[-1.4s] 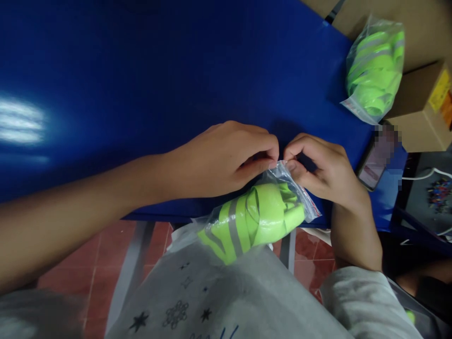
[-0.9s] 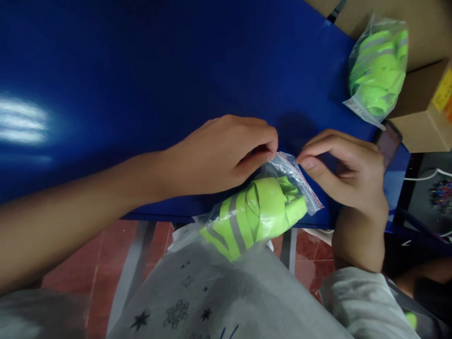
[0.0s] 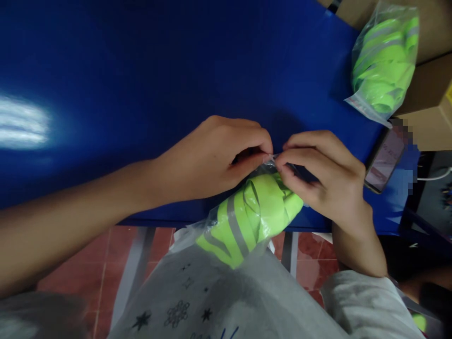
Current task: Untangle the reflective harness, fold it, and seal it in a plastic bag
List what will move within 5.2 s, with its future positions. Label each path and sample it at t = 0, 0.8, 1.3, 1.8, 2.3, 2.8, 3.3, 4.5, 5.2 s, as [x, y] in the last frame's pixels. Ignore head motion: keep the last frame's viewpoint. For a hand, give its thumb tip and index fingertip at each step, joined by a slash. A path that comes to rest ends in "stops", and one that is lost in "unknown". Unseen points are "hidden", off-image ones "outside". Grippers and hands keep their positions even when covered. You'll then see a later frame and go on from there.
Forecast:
clear zip bag with neon reflective harness: [251, 212] [254, 206] [256, 208] [252, 221] [248, 223] [247, 224] [244, 223] [246, 214] [245, 211]
left hand: [268, 154]/[267, 163] [273, 154]/[268, 161] [272, 154]/[270, 161] [268, 162]/[274, 176] [271, 163]/[267, 177] [271, 164]/[267, 177] [271, 166]/[267, 176] [263, 153]/[265, 161] [273, 159]/[272, 164]
right hand: [283, 166]/[275, 166] [280, 162]/[280, 162] [288, 161]/[284, 151] [283, 173]/[280, 168] [280, 171]/[280, 171] [284, 176]/[276, 171] [292, 163]/[289, 169] [275, 176]/[280, 173] [275, 168]/[278, 166]

